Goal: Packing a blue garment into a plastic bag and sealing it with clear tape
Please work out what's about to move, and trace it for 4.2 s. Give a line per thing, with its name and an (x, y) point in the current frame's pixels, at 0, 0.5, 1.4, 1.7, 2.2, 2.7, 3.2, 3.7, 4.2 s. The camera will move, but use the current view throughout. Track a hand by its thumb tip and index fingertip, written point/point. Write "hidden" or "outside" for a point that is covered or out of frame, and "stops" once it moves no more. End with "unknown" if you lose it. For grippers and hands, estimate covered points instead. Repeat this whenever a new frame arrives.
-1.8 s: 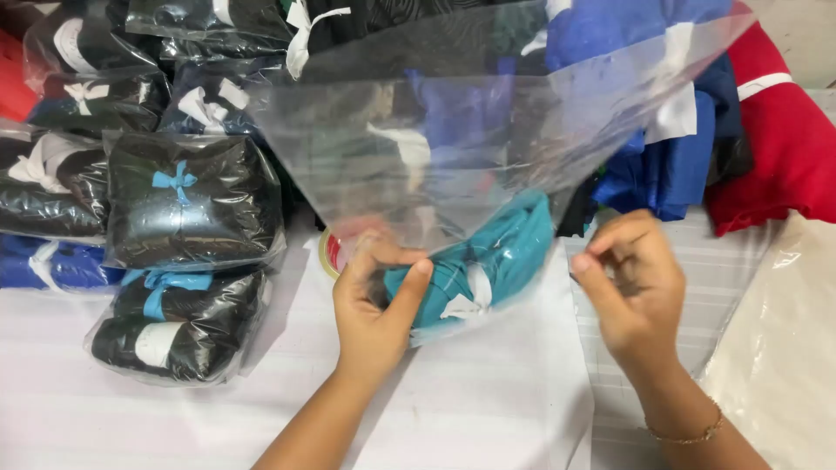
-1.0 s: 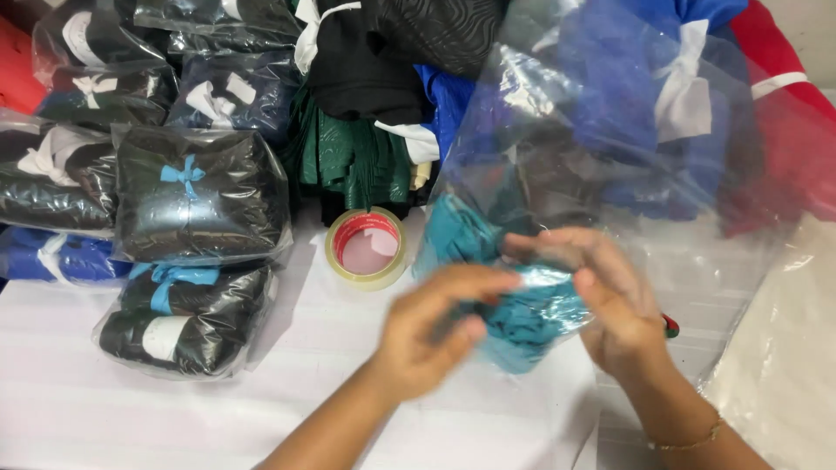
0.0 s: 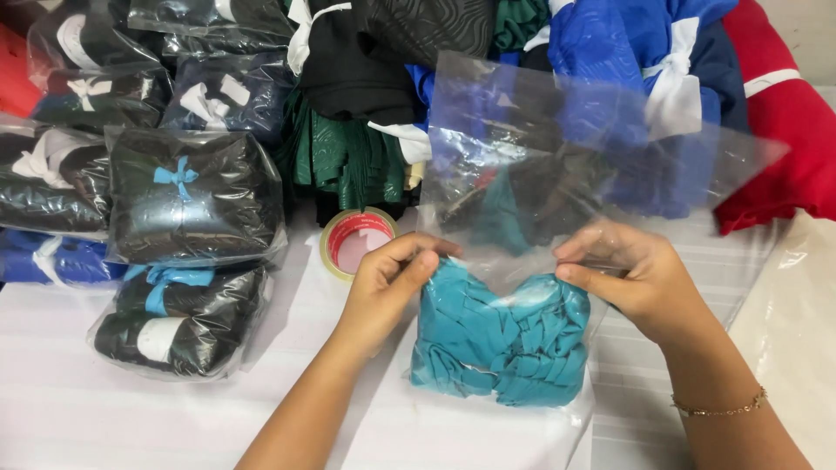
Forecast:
clear plastic bag with teal garment: (507, 287) (504, 304) (502, 322) (504, 335) (502, 354) (503, 366) stops
left hand: (435, 255)/(457, 253) (450, 269)/(445, 272) (451, 277)/(446, 280) (452, 297)/(437, 289) (451, 336)/(452, 306) (458, 301)/(427, 301) (443, 258)/(443, 241) (420, 241)/(452, 227) (422, 246)/(450, 248)
right hand: (562, 276)/(564, 260) (563, 290)/(565, 279) (547, 304)/(550, 302) (548, 319)/(547, 310) (560, 299)/(540, 302) (562, 320)/(535, 313) (579, 250)/(575, 243) (588, 250)/(561, 240) (599, 259)/(569, 252)

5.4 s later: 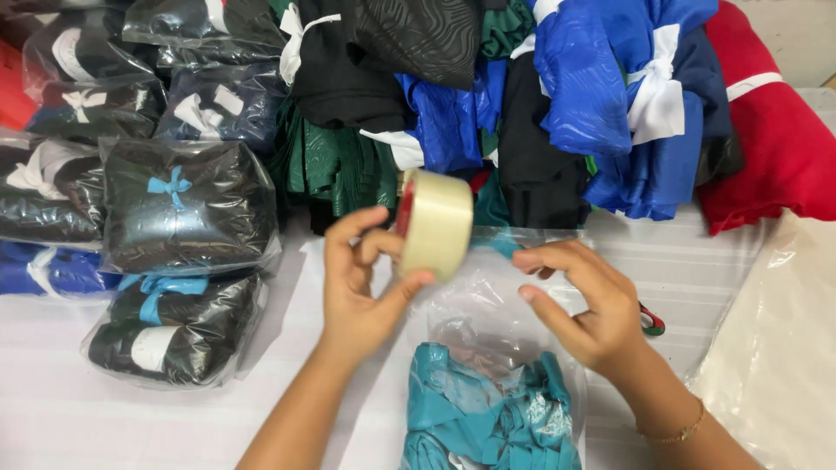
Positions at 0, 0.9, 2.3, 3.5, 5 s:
clear tape roll with red core: (432, 226) (482, 262) (464, 257) (474, 269) (464, 278)
left hand: (431, 276)/(377, 207) (489, 321)/(461, 240) (483, 305)/(475, 260) (482, 317)/(478, 274) (493, 325)/(484, 289)
right hand: (520, 287)/(514, 257) (517, 295)/(523, 275) (501, 279)/(503, 273) (504, 306)/(518, 283) (500, 301)/(496, 309)

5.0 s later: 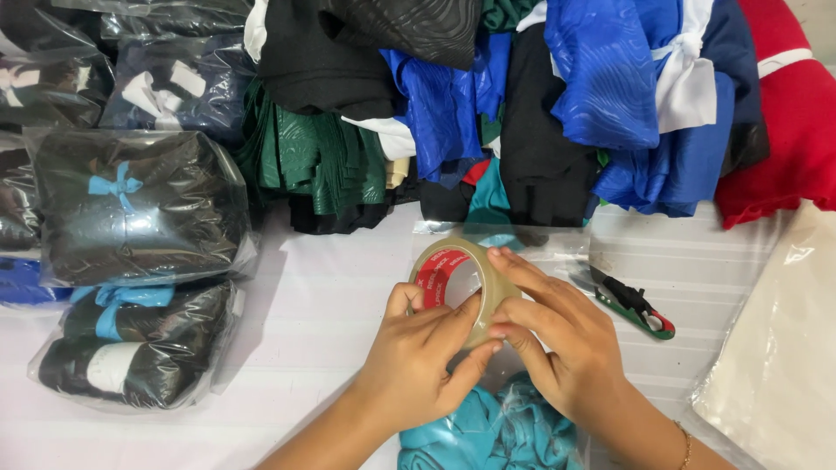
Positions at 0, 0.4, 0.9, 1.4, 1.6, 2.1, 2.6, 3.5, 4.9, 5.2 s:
clear tape roll with red core: (461, 289) (462, 293) (464, 294) (464, 290) (463, 290) (455, 290) (452, 290) (454, 291) (456, 295) (452, 303)
left hand: (493, 340)/(483, 300) (492, 344)/(484, 307) (496, 347)/(487, 309) (498, 344)/(487, 309) (500, 342)/(490, 313) (495, 331)/(493, 307) (492, 333)/(489, 313) (496, 338)/(484, 302) (491, 335)/(509, 294) (486, 338)/(503, 310)
right hand: (502, 317)/(497, 324) (507, 318)/(497, 328) (502, 323)/(501, 320) (505, 324)/(507, 317) (509, 328)/(515, 309) (519, 318)/(519, 312) (511, 315)/(515, 314) (511, 313)/(512, 292) (519, 316)/(520, 319) (510, 309)/(513, 309)

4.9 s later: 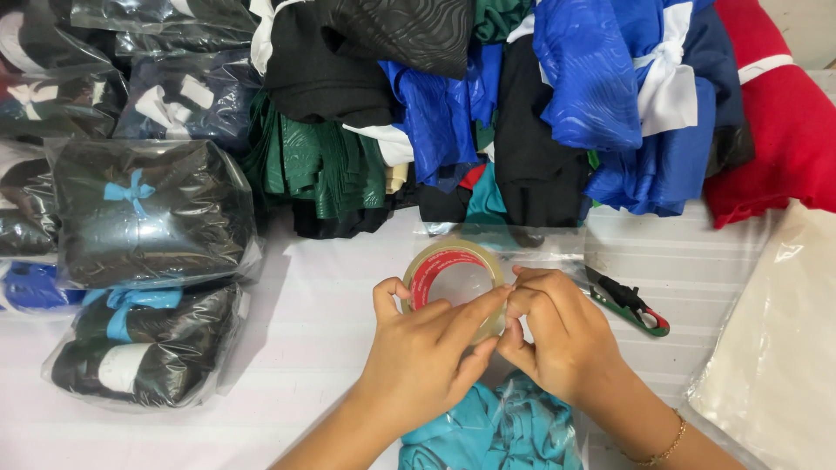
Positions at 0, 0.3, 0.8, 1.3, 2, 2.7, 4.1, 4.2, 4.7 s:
left hand: (487, 331)/(504, 290) (483, 333)/(499, 306) (492, 333)/(487, 294) (505, 339)/(503, 300) (509, 342)/(471, 326) (504, 342)/(468, 326) (495, 328)/(461, 317) stops
right hand: (514, 311)/(515, 315) (505, 305)/(508, 306) (494, 310)/(494, 279) (509, 298)/(505, 303) (523, 299)/(513, 307) (516, 300)/(515, 313) (506, 295)/(500, 297) stops

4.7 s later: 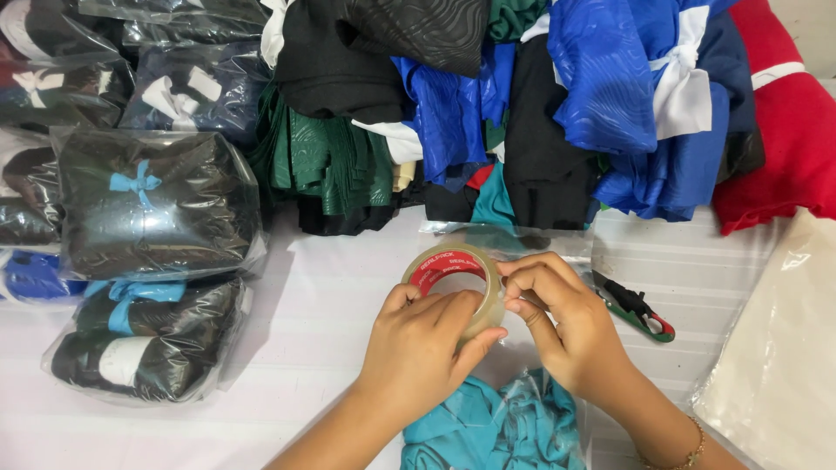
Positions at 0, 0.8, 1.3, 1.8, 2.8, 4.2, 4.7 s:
left hand: (501, 329)/(466, 318) (502, 336)/(473, 317) (498, 340)/(474, 304) (480, 323)/(463, 307) (475, 309)/(448, 309) (472, 311)/(457, 302) (472, 313)/(454, 312)
right hand: (515, 299)/(509, 305) (511, 308)/(513, 308) (508, 311)/(515, 312) (515, 311)/(520, 311) (508, 320)/(523, 325) (516, 325)/(527, 329) (519, 330)/(536, 334)

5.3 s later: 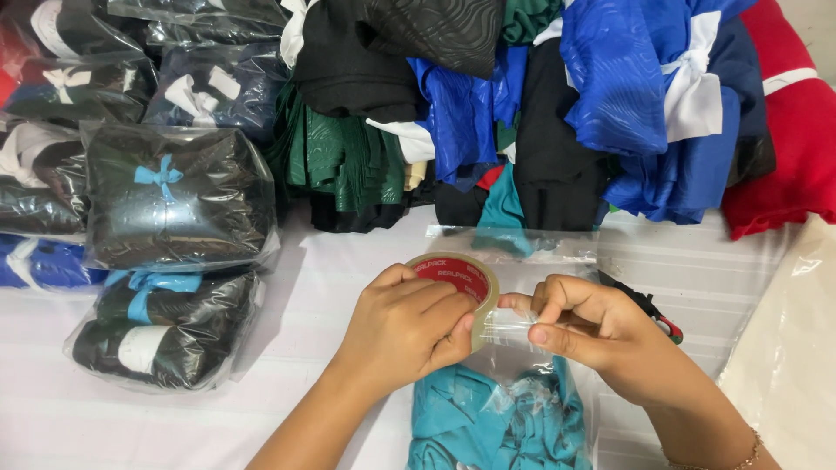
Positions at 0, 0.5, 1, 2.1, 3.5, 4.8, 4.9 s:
clear tape roll with red core: (449, 299) (426, 264) (476, 283) (470, 275) (466, 273) (457, 268) (457, 267)
small strip of clear tape: (513, 328) (579, 291) (565, 287) (551, 291) (548, 296) (556, 298) (556, 298)
left hand: (468, 308)/(465, 317) (466, 306)/(441, 299) (503, 330)/(478, 334) (465, 300)/(475, 331) (460, 300)/(478, 321) (460, 294)/(467, 322) (457, 293)/(467, 320)
right hand: (534, 331)/(550, 342) (598, 297)/(617, 311) (579, 291)/(603, 298) (573, 291)/(554, 288) (564, 299)/(532, 295) (568, 299)/(537, 289) (569, 301)/(537, 289)

